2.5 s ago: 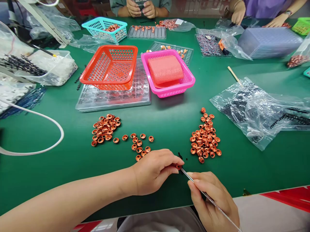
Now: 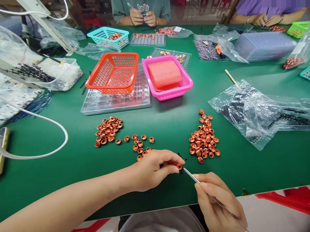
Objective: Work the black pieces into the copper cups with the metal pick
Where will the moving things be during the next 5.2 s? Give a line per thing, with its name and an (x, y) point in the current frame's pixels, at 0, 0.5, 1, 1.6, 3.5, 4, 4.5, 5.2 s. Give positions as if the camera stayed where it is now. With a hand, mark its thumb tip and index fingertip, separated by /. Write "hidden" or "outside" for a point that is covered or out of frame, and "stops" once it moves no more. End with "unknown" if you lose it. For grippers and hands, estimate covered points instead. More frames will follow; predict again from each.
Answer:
metal tweezers: (214, 198) (211, 198) (208, 198) (201, 199) hidden (216, 193) (266, 209) (251, 198)
small cluster of copper cups: (140, 145) (140, 145) (140, 145) (140, 145) (148, 145) hidden hidden hidden
left hand: (144, 168)/(150, 166) (144, 169)/(151, 168) (143, 170)/(152, 167) (141, 167)/(148, 169) (117, 148)/(122, 144) (100, 135)/(105, 135) (152, 156)/(152, 151) (151, 149)/(152, 147)
right hand: (166, 186)/(167, 189) (162, 185)/(162, 186) (160, 186)/(159, 186) (157, 190)/(153, 187) unknown

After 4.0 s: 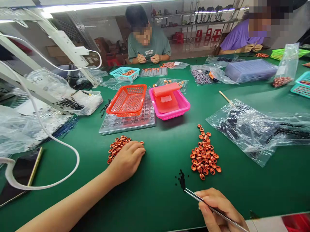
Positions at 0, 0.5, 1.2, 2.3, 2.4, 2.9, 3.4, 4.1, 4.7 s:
metal tweezers: (216, 210) (262, 224) (253, 217) (215, 196) (216, 197) (217, 200) (221, 214) (216, 216) (215, 217)
copper cup: hidden hidden (189, 163) (171, 167) (172, 168) (173, 172) (178, 181) (178, 183) (177, 184)
left hand: (107, 152)/(111, 152) (154, 172)/(154, 167) (152, 166)/(153, 163) (144, 174)/(146, 169) (145, 177)/(146, 171) (144, 180)/(146, 175) (150, 186)/(150, 182) (151, 187)/(148, 183) (151, 189)/(149, 186)
right hand: (170, 202)/(172, 202) (191, 200)/(194, 200) (188, 201)/(192, 198) (165, 190)/(165, 189) (165, 192)/(165, 189) (166, 194)/(166, 191) (168, 201)/(167, 200) (164, 203)/(161, 200) (163, 203)/(160, 200)

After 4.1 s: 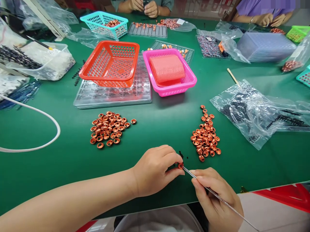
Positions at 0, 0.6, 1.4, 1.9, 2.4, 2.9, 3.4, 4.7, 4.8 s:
left hand: (150, 169)/(147, 165) (150, 170)/(149, 167) (146, 169)/(152, 164) (147, 169)/(151, 165) (147, 170)/(151, 170) (148, 170)/(152, 170) (149, 172)/(153, 167) stops
right hand: (161, 182)/(161, 181) (161, 182)/(161, 181) (159, 182)/(159, 181) (161, 183)/(162, 182) (163, 185)/(164, 185) (164, 185)/(163, 185) (164, 185)/(165, 186) (170, 183)/(173, 184) (169, 185)/(171, 185)

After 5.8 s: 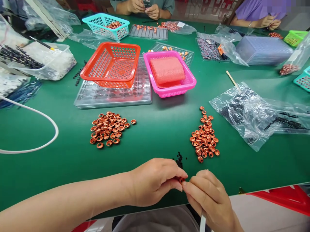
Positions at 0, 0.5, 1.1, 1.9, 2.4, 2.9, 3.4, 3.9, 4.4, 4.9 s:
metal tweezers: (204, 213) (201, 212) (232, 212) (276, 212) (275, 212) (275, 213) (264, 194) (243, 188) (214, 176) (212, 174)
left hand: (148, 184)/(154, 183) (145, 184)/(153, 186) (99, 137)/(103, 139) (164, 163)/(163, 165) (162, 162)/(162, 164) (167, 160)/(165, 163) (154, 160)/(154, 164) (138, 155)/(141, 154) (139, 153)/(145, 150) (139, 152)/(142, 151)

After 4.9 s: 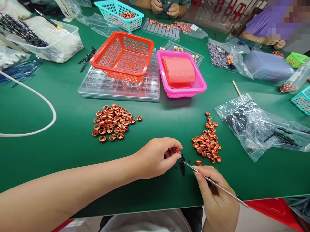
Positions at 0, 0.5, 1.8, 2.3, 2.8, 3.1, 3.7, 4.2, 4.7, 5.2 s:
metal tweezers: (215, 184) (214, 183) (228, 199) (218, 196) (216, 198) (218, 202) (217, 203) (217, 202) (217, 203) (209, 200)
copper cup: (178, 151) (178, 150) (182, 159) (182, 162) (182, 165) (182, 169) (182, 169) (183, 169) (181, 167) (180, 166)
left hand: (144, 154)/(147, 154) (144, 154)/(148, 153) (146, 162)/(151, 159) (148, 164)/(152, 162) (149, 167)/(151, 165) (149, 171)/(149, 167) (150, 172)/(149, 167) (148, 169)/(157, 163) (148, 166)/(151, 164) (147, 166)/(151, 164)
right hand: (163, 176)/(163, 172) (162, 176)/(161, 171) (172, 183)/(175, 181) (168, 184)/(170, 183) (165, 184)/(167, 182) (163, 184)/(165, 181) (161, 185)/(163, 183) (161, 184)/(162, 182) (163, 184)/(165, 181) (161, 184)/(162, 182)

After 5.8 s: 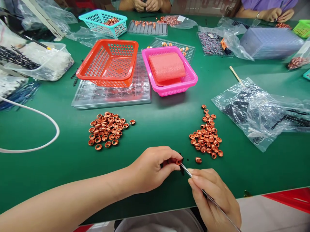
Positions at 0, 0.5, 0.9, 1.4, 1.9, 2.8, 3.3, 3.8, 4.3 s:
metal tweezers: (210, 197) (212, 197) (211, 196) (211, 196) (214, 199) (214, 199) (212, 199) (213, 200) (215, 201)

